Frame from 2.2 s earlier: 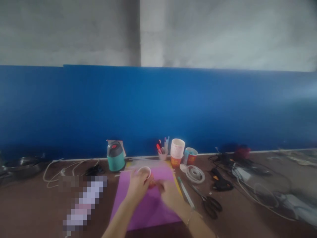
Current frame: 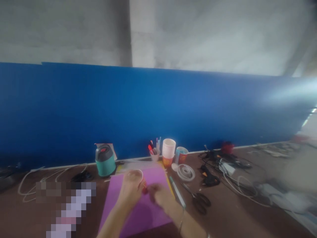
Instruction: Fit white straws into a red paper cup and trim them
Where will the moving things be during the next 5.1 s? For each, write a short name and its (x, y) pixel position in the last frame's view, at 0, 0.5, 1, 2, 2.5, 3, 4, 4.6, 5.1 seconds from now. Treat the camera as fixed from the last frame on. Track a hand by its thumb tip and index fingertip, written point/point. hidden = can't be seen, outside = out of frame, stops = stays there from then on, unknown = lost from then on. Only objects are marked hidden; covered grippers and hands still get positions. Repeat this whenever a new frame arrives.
red paper cup: (139, 181) (139, 181) (142, 176) (145, 177) (140, 176) (142, 179) (139, 179) stops
thin pale straw-like stick: hidden hidden hidden (178, 164) (173, 162) (179, 189) hidden hidden hidden
left hand: (141, 179)/(143, 187) (141, 179)/(142, 186) (140, 173)/(140, 179) (141, 173)/(143, 178) (140, 173)/(141, 172) (143, 180)/(141, 184) (142, 184)/(146, 184) stops

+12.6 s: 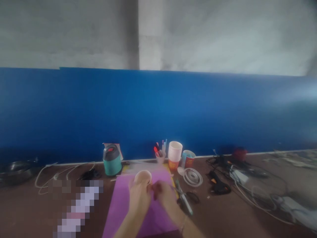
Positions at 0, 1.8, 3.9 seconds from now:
black-handled scissors: (185, 198) (185, 198) (179, 175)
left hand: (146, 186)/(152, 184) (151, 180)/(152, 177) (149, 176)/(138, 165)

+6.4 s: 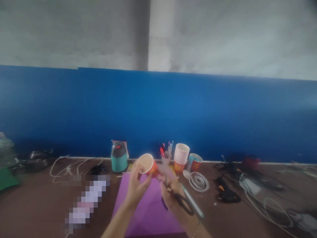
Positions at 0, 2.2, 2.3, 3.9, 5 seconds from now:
red paper cup: (147, 166) (156, 196) (159, 194) hidden (155, 178)
black-handled scissors: (174, 194) (179, 186) (177, 186) hidden (173, 198)
left hand: (150, 173)/(145, 175) (150, 210)/(161, 181) (157, 207)/(164, 179) unknown
right hand: (164, 182)/(156, 173) (164, 183)/(165, 186) (166, 185)/(165, 184) (164, 184)/(158, 180) (163, 182)/(163, 188)

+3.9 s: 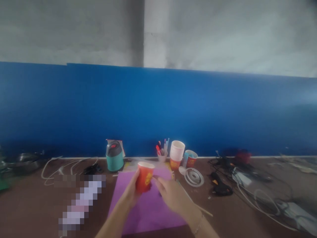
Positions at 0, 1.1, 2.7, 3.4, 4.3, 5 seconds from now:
thin pale straw-like stick: (194, 204) hidden hidden (179, 184) hidden hidden
right hand: (159, 181)/(153, 178) (159, 179)/(158, 185) (160, 179)/(157, 186) (160, 179)/(157, 184) (162, 181)/(164, 190) (160, 184)/(161, 194)

